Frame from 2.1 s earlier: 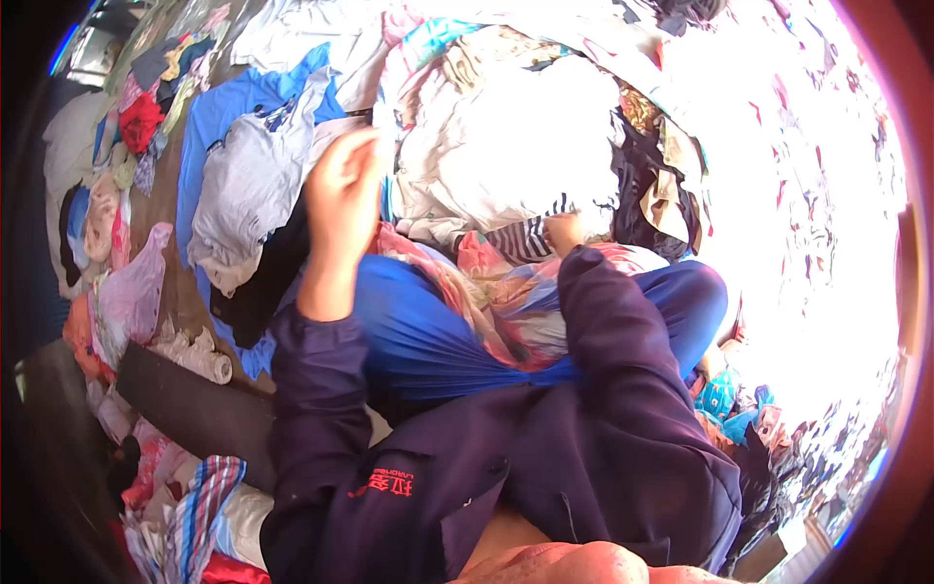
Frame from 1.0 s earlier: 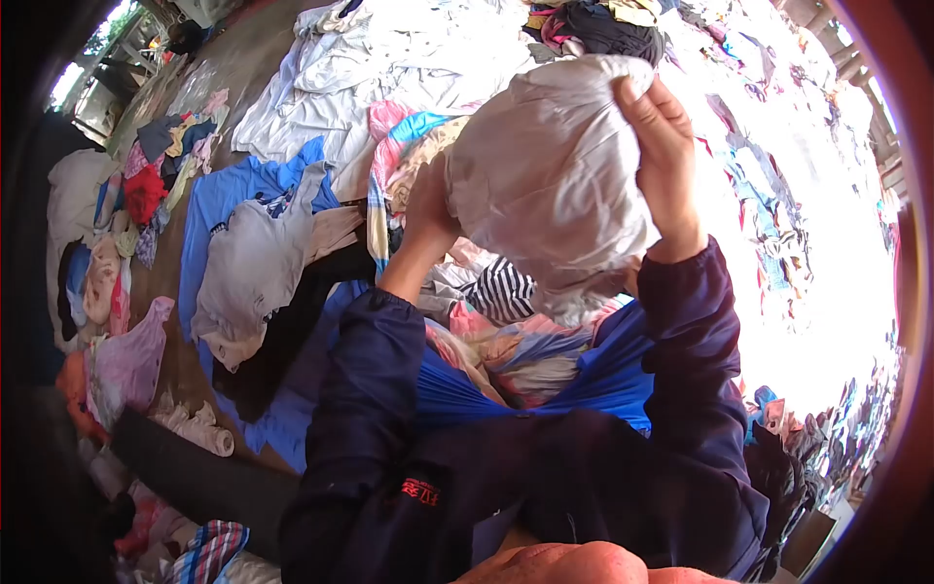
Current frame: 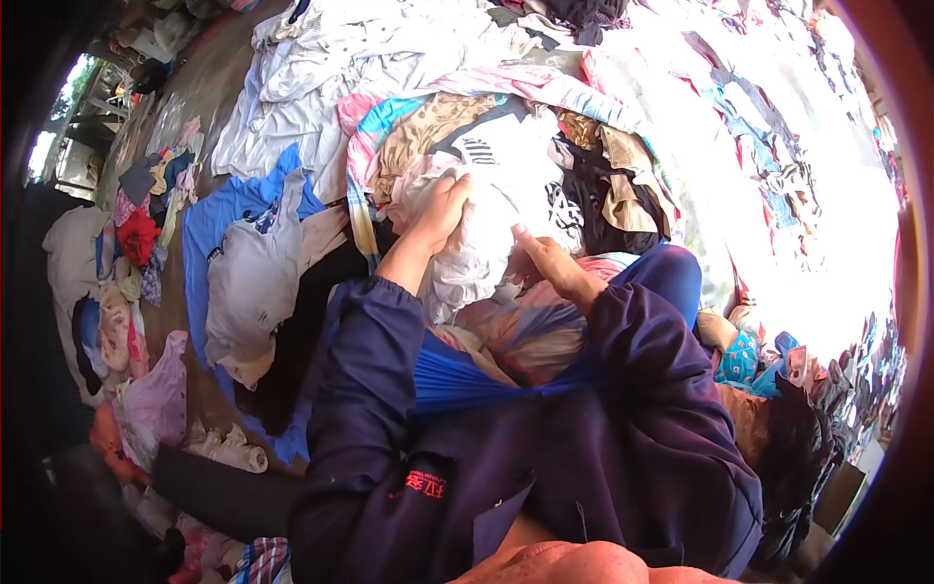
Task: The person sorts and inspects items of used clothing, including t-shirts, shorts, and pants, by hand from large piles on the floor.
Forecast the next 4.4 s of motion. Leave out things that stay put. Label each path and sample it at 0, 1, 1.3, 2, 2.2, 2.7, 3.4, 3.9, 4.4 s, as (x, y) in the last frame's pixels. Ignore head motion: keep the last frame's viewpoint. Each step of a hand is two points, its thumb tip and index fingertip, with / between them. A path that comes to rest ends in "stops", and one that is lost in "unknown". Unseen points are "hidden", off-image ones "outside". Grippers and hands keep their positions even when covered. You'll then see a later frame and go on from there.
off-white garment: (470, 241) (868, 374) (802, 487) (807, 423) stops
pale pink garment: hidden (448, 204) (448, 204) (448, 204) (448, 204) (448, 204) (439, 197) (507, 181) (726, 116)
left hand: (471, 178)/(480, 187) (502, 180)/(502, 183) (510, 197)/(509, 198) (416, 157)/(417, 155) (390, 154)/(393, 152) (388, 140)/(391, 137) (394, 157)/(388, 150) (508, 200)/(512, 195) (518, 195)/(513, 177)

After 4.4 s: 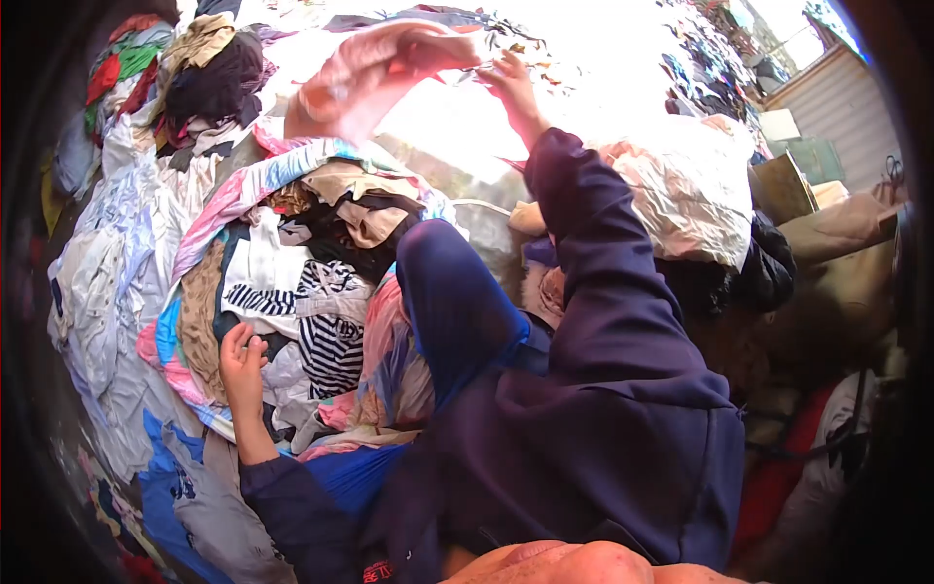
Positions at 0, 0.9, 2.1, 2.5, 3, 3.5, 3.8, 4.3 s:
off-white garment: (686, 190) (757, 203) (723, 205) (702, 263) stops
black-and-white striped shirt: (330, 328) (330, 328) (330, 328) (330, 328) (320, 337) (325, 327) (198, 308) (236, 321)
left hand: (254, 338)/(245, 325) (292, 368)/(282, 357) (270, 379)/(261, 376) (229, 357)/(219, 357) (220, 371)/(212, 369) (251, 360)/(237, 356) (252, 369)/(201, 340) (209, 357)/(198, 343)
right hand: (479, 67)/(491, 47) (844, 216)/(848, 215) (682, 183)/(687, 182) (341, 213)/(360, 200) (309, 352)/(309, 349) (304, 333)/(307, 329) (168, 294)/(160, 296) (224, 270)/(214, 225)

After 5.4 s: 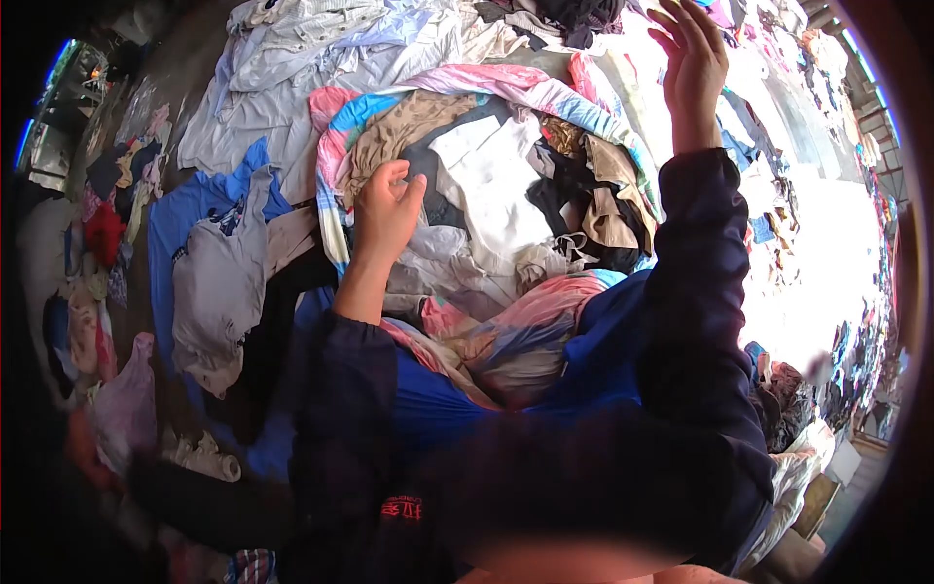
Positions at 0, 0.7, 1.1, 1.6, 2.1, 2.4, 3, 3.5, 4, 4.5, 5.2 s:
peach floral sheet: hidden hidden (493, 38) (493, 38) (493, 38) (493, 38) (493, 38) (493, 38) (493, 38) (495, 40) outside
pink and blue patterned sheet: (518, 339) (507, 315) (499, 334) (593, 82) stops
left hand: (421, 179)/(404, 165) (486, 264)/(484, 232) (471, 251)/(466, 241) (269, 351)/(266, 341) (522, 162)/(493, 190) (482, 118)/(467, 147) outside outside (503, 25)/(504, 32) (471, 58)/(467, 63) outside
right hand: (682, 16)/(688, 0) (514, 278)/(504, 254) (533, 232)/(528, 225) (802, 242)/(793, 260) (810, 291)/(805, 295) (806, 159)/(801, 166) (758, 45)/(760, 54) outside/(700, 2) (637, 15)/(633, 8) (628, 21)/(629, 22) (611, 35)/(606, 39)

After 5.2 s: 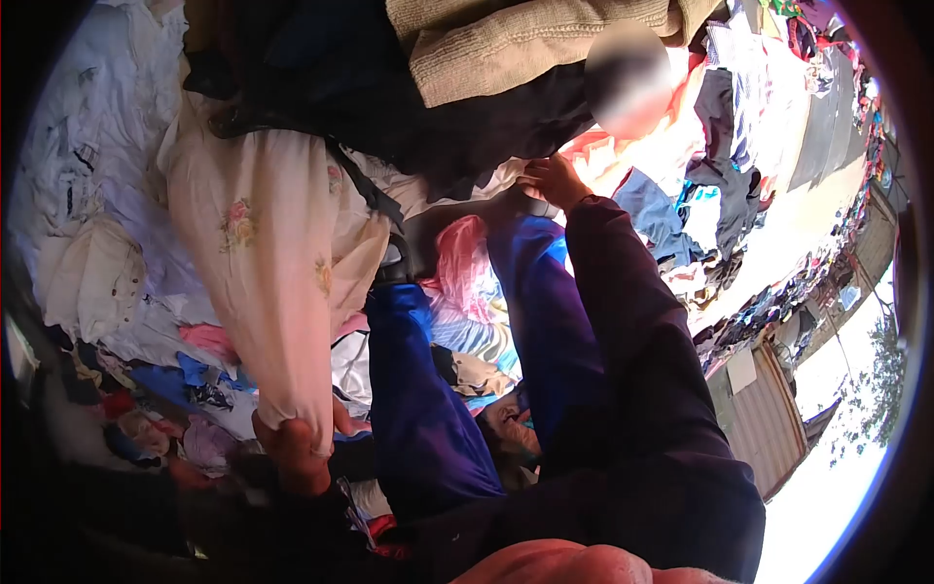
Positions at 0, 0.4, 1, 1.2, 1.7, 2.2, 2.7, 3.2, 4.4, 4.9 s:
peach floral sheet: (285, 248) (273, 228) (184, 404) (353, 471) (305, 54) (366, 26) (684, 132) (666, 179) (831, 253) hidden
left hand: (331, 416)/(328, 404) (165, 414)/(160, 365) unknown
right hand: (546, 144)/(528, 161) (605, 133)/(588, 116) (830, 228)/(819, 197) (838, 199)/(835, 173) (812, 51)/outside (647, 30)/(689, 19) (827, 299)/(818, 290) (757, 93)/(752, 51) unknown

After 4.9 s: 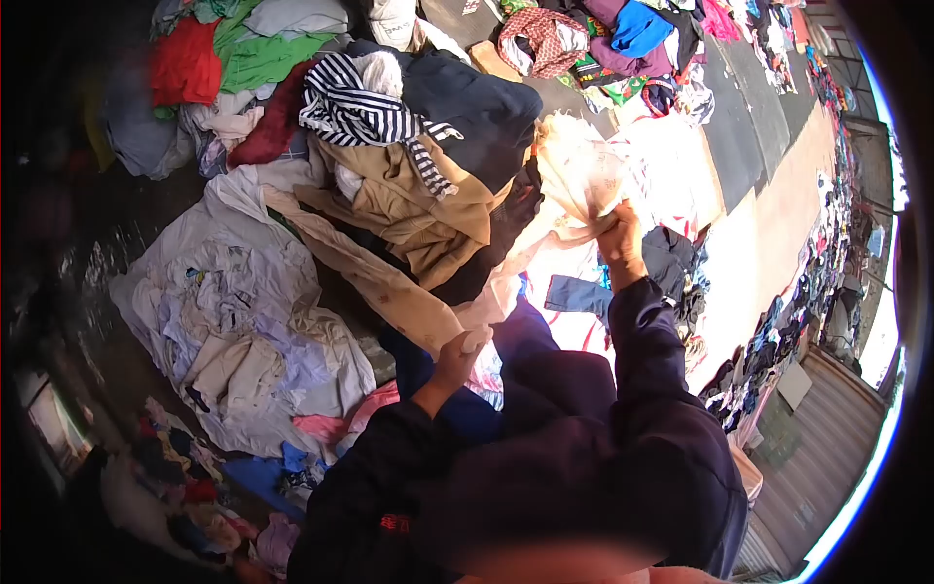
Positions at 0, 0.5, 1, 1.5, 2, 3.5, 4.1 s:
peach floral sheet: (489, 299) (441, 359) (502, 402) (556, 371) (384, 516) (559, 409) (416, 457)
left hand: (482, 341)/(480, 334) (377, 374)/(388, 366) (249, 407)/(260, 383) (241, 423)/(247, 399) (201, 420)/(206, 409) (479, 453)/(439, 424) (340, 559)/(375, 571)
right hand: (616, 205)/(609, 183) (512, 321)/(503, 320) (731, 265)/(706, 256) (768, 255)/(761, 257) (799, 447)/(799, 407) (448, 534)/(427, 529) (497, 390)/(488, 365)

